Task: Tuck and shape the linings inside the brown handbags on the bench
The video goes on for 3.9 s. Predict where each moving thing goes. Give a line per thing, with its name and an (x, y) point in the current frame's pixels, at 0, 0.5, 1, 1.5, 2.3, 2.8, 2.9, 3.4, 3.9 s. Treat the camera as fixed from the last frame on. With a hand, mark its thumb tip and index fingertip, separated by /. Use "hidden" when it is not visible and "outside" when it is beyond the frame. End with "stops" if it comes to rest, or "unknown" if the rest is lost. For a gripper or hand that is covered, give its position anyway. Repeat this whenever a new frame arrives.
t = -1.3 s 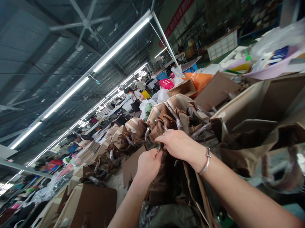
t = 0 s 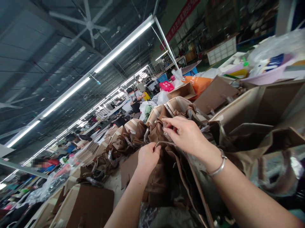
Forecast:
brown handbag with fabric lining: (169, 179) (168, 179) (173, 190) (160, 199) (160, 214) (168, 212) (170, 210) (160, 205) (156, 202)
left hand: (159, 146)/(159, 151) (157, 144)/(157, 147) (152, 148)/(153, 150) unknown
right hand: (168, 129)/(162, 120) (164, 140)/(159, 123) (190, 206)/(167, 159) (189, 167)/(171, 146) (168, 167)/(171, 167) (169, 163)/(172, 162) (170, 165)/(168, 161) (166, 167)/(170, 168) (160, 166)/(160, 164)

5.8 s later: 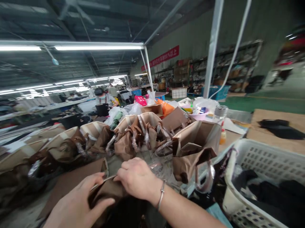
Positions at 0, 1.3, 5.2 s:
brown handbag with fabric lining: (122, 206) (120, 224) (152, 203)
left hand: (106, 204)/(104, 177) (102, 189)/(103, 191) (154, 159)/(153, 153)
right hand: (117, 178)/(126, 178) (120, 182)/(127, 183) (136, 163)/(137, 163)

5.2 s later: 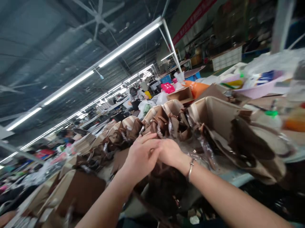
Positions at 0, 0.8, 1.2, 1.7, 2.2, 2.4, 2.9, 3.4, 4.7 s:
brown handbag with fabric lining: (162, 185) (151, 190) (148, 190) (147, 190) (137, 188) (142, 192) (145, 196) (144, 193) (144, 197)
left hand: (160, 149)/(162, 144) (134, 164)/(133, 168) (133, 161)/(131, 165) (132, 162)/(131, 165) (132, 170)/(130, 168) (132, 172)/(127, 161) (129, 171)/(125, 172) (129, 170)/(125, 173) (124, 174)/(128, 171)
right hand: (151, 151)/(153, 151) (144, 161)/(147, 156) (142, 158)/(146, 158) (138, 161)/(143, 159) (137, 162)/(142, 164) (138, 162)/(143, 164) (135, 163)/(141, 165) (133, 164)/(133, 163) (140, 161)/(142, 166)

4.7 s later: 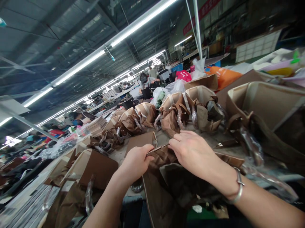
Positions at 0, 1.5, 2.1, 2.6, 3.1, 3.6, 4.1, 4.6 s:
brown handbag with fabric lining: (179, 184) (187, 178) (183, 180) (184, 179) (182, 179) (181, 179) (183, 180) (187, 179)
left hand: (151, 158)/(154, 155) (158, 146)/(158, 148) (162, 153)/(160, 145) (159, 147)/(156, 154) (159, 147)/(156, 154) (158, 150)/(158, 149) (158, 148)/(155, 156) (162, 147)/(160, 151)
right hand: (172, 146)/(174, 151) (169, 142)/(172, 146) (170, 143)/(172, 147) (169, 142)/(172, 146) (164, 145)/(164, 148) (165, 143)/(164, 146) (166, 145)/(165, 147) (169, 144)/(164, 138)

